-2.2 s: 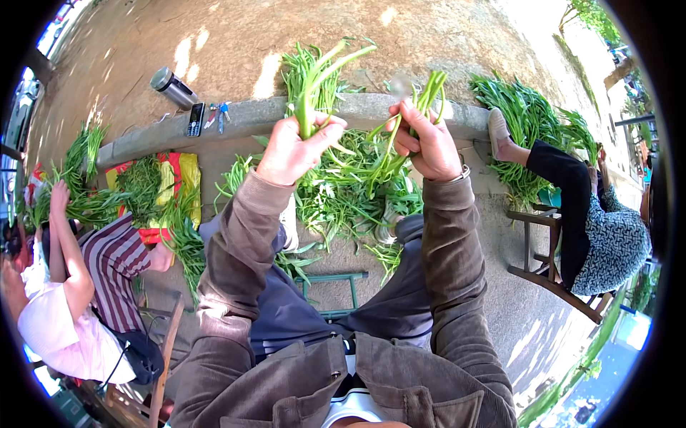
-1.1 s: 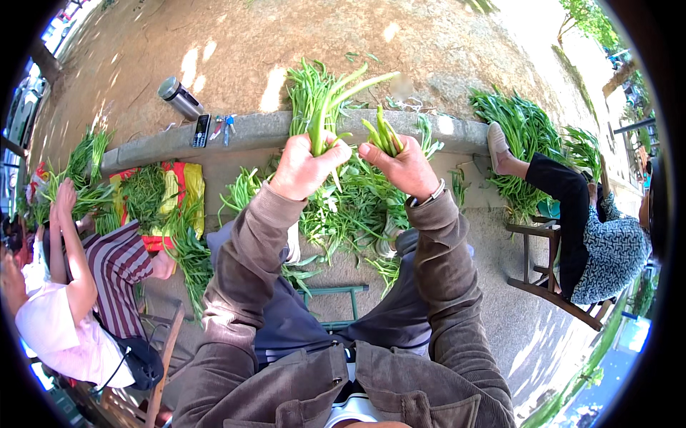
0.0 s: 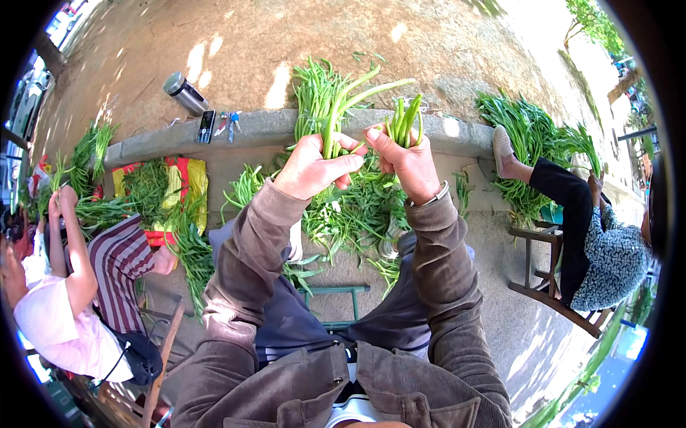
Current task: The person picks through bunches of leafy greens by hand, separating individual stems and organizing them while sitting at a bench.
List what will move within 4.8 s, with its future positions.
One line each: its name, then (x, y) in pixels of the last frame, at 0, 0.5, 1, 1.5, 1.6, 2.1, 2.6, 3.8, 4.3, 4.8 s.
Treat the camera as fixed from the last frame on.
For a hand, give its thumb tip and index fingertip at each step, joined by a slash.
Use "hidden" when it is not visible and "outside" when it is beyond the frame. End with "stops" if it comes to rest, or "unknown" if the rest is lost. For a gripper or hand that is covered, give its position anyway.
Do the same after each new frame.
bunch of water spinach: (402, 137) (444, 136) (405, 145) (401, 147) (409, 143) (396, 144) (407, 140) (440, 149) (427, 145) (404, 151)
few thick water spinach stems: (330, 128) (290, 116) (349, 139) (332, 130) (325, 127) (332, 133) (324, 132) (317, 131) (331, 131) (347, 136)
left hand: (360, 159)/(362, 155) (318, 130)/(321, 133) (377, 166)/(375, 168) (361, 149)/(360, 154) (355, 144)/(356, 150) (327, 116)/(358, 143) (335, 123)/(357, 151) (349, 159)/(349, 160) (368, 155)/(367, 155) (374, 167)/(373, 170)
right hand: (373, 133)/(371, 137) (429, 123)/(429, 130) (385, 147)/(389, 162) (381, 147)/(387, 164) (389, 141)/(389, 156) (371, 143)/(368, 147) (385, 128)/(382, 131) (449, 114)/(441, 116) (415, 122)/(405, 130) (385, 138)/(378, 146)

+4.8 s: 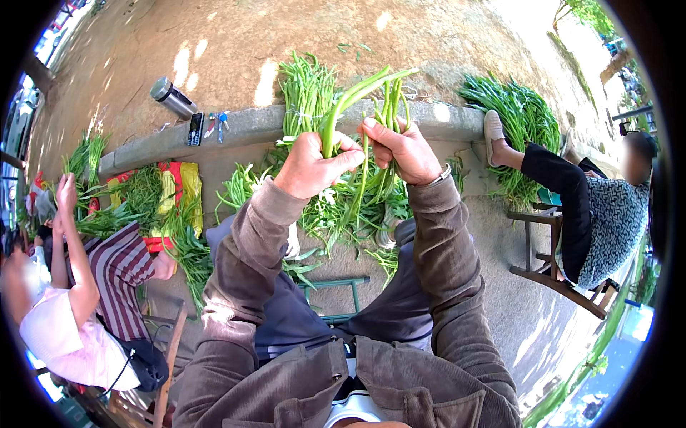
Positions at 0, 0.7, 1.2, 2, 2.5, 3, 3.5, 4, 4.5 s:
bunch of water spinach: (389, 137) (382, 138) (412, 128) (389, 131) (380, 135) (384, 134) (382, 127) (381, 136) (383, 133)
few thick water spinach stems: (329, 126) (325, 126) (308, 119) (320, 127) (325, 131) (313, 124) (302, 117) (304, 116) (309, 120)
left hand: (359, 155)/(358, 159) (346, 154)/(346, 163) (341, 144)/(341, 145) (289, 102)/(351, 141) (307, 105)/(356, 137) (343, 141)/(346, 137) (333, 132)/(338, 130) (327, 135)/(337, 135) (333, 137)/(344, 134)
right hand: (368, 125)/(362, 134) (361, 126)/(354, 135) (404, 101)/(394, 108) (359, 121)/(361, 126) (350, 132)/(350, 138) (361, 119)/(359, 128) (352, 128)/(351, 128) (358, 139)/(360, 121) (356, 132)/(357, 127)

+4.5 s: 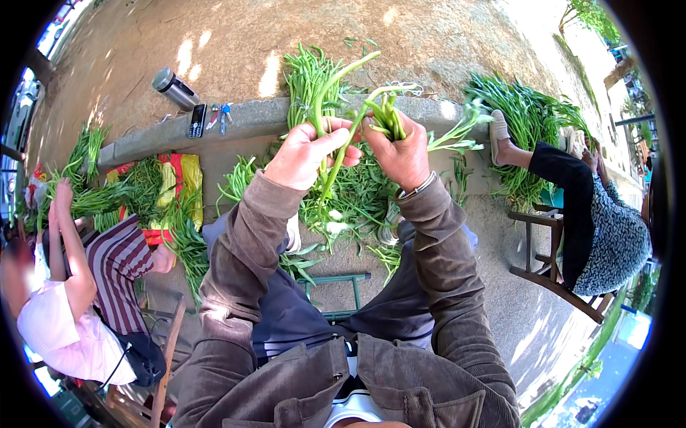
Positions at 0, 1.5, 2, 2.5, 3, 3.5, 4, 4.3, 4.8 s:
bunch of water spinach: (394, 128) (424, 129) (464, 124) (425, 127) (426, 132) (430, 134) (443, 140) (451, 143) (434, 139)
few thick water spinach stems: (318, 112) (326, 118) (295, 106) (367, 127) (393, 142) (408, 148) (432, 155) (443, 166) (424, 161)
left hand: (343, 130)/(353, 128) (347, 138)/(361, 135) (316, 125)/(328, 124) (361, 143)/(365, 136) (384, 162)/(397, 164) (361, 145)/(374, 145) (355, 145)/(360, 140) (338, 149)/(343, 141) (358, 228)/(366, 208)
right hand: (367, 127)/(368, 121) (430, 90)/(415, 94) (439, 103)/(442, 108) (420, 90)/(405, 91) (425, 93)/(415, 98) (435, 92)/(424, 94) (457, 93)/(447, 94) (464, 97)/(451, 99) (426, 102)/(413, 109)

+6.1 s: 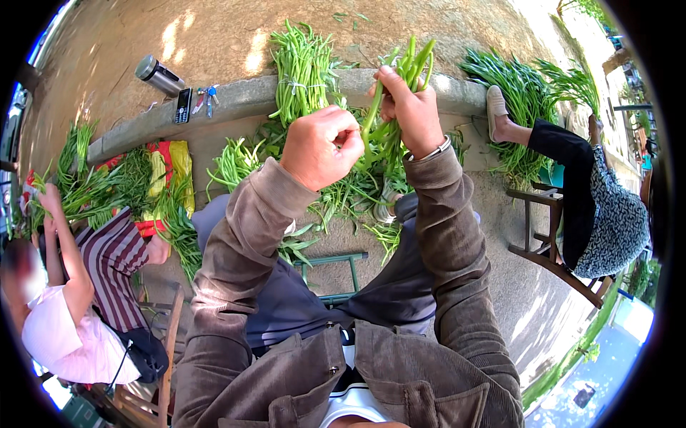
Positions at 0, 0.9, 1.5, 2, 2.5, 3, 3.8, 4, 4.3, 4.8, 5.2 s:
bunch of water spinach: (400, 107) (429, 113) (433, 114) (415, 111) (392, 90) (358, 106) (244, 100) (282, 93) (307, 94) (310, 97) (269, 88)
few thick water spinach stems: (368, 126) (401, 138) (374, 122) (367, 122) hidden hidden hidden hidden hidden hidden hidden
left hand: (354, 133)/(355, 131) (341, 144)/(332, 143) (334, 137)/(322, 136) (359, 149)/(351, 137) (368, 131)/(313, 64) (374, 146)/(375, 126) (264, 76)/(258, 98) (313, 88)/(306, 99) (339, 94)/(332, 100) (347, 98)/(343, 88) (293, 70)/(298, 79)
right hand: (386, 70)/(378, 79) (428, 64)/(417, 68) (439, 66)/(434, 69) (425, 54)/(414, 57) (391, 59)/(369, 69) (349, 80)/(340, 83) (424, 55)/(410, 60) (351, 74)/(350, 71) (346, 70)/(348, 68) (354, 68)/(350, 72) (396, 53)/(391, 59)

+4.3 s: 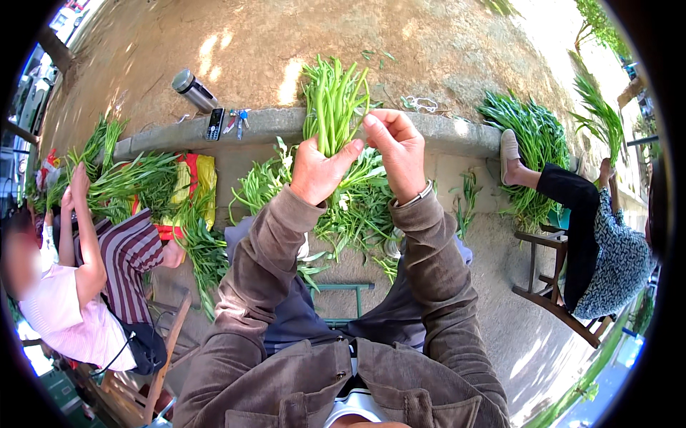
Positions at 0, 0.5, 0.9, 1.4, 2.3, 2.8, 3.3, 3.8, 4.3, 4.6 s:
bunch of water spinach: (332, 139) (335, 142) (300, 131) (328, 142) (312, 136) (318, 140) (312, 131) (292, 120) (277, 119) (304, 126)
left hand: (359, 142)/(353, 146) (366, 147)/(363, 136) (322, 118)/(325, 125) (352, 150)/(352, 146) (338, 145)/(340, 144) (345, 147)/(342, 143) (341, 139)/(336, 138) (319, 117)/(317, 123) (302, 109)/(303, 111) (333, 127)/(329, 125)
right hand: (367, 122)/(369, 118) (374, 120)/(370, 123) (412, 107)/(407, 112) (371, 136)/(369, 139) (364, 138)/(356, 141) (360, 149)/(353, 154) (356, 157)/(344, 164) (362, 169)/(354, 180) (377, 163)/(375, 155) (400, 132)/(394, 126)

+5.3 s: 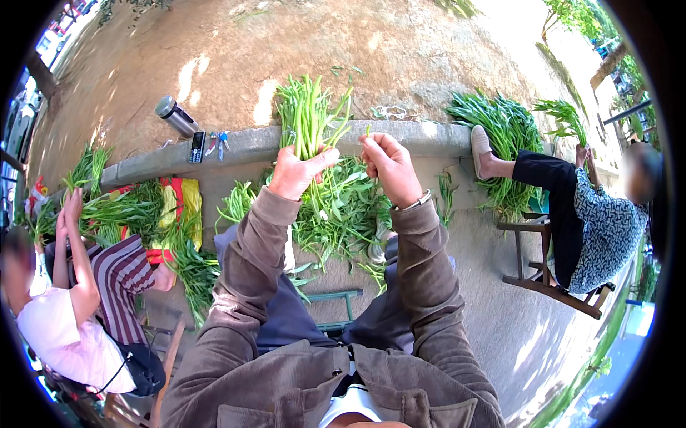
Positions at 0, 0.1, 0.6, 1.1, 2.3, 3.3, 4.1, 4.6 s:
bunch of water spinach: (308, 148) (312, 150) (306, 151) (312, 149) (311, 135) (305, 147) (266, 142) (301, 138)
few thin water spinach stems: (368, 139) (360, 150) (359, 144) (360, 147) (396, 152) (377, 131) (430, 139) (374, 149)
left hand: (334, 154)/(331, 153) (339, 158)/(336, 157) (328, 155)/(334, 152) (332, 159)/(336, 143) (335, 141)/(341, 139) (324, 141)/(328, 141) (285, 137)/(284, 141) (329, 139)/(326, 135)
right hand: (366, 144)/(360, 146) (354, 145)/(350, 153) (385, 116)/(375, 120) (376, 108)/(370, 115) (423, 110)/(418, 119) (373, 113)/(364, 113) (450, 112)/(442, 109) (374, 125)/(364, 130)

